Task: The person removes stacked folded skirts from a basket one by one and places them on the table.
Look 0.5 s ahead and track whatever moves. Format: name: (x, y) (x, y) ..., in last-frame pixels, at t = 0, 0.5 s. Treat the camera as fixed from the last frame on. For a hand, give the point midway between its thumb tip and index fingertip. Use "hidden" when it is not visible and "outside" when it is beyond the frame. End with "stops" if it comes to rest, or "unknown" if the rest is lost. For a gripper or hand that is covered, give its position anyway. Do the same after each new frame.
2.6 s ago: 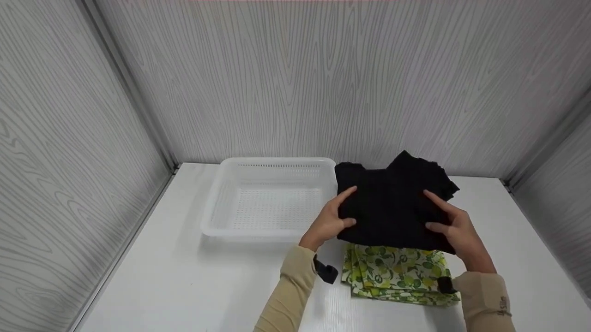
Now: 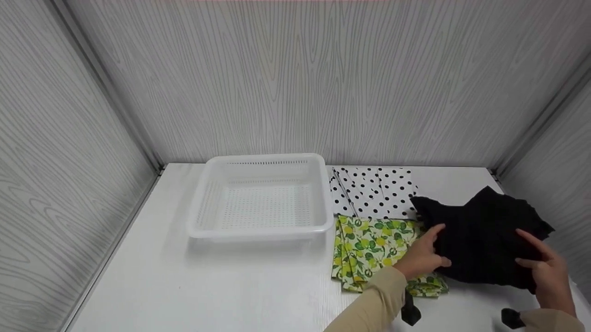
left hand: (444, 239) (444, 255)

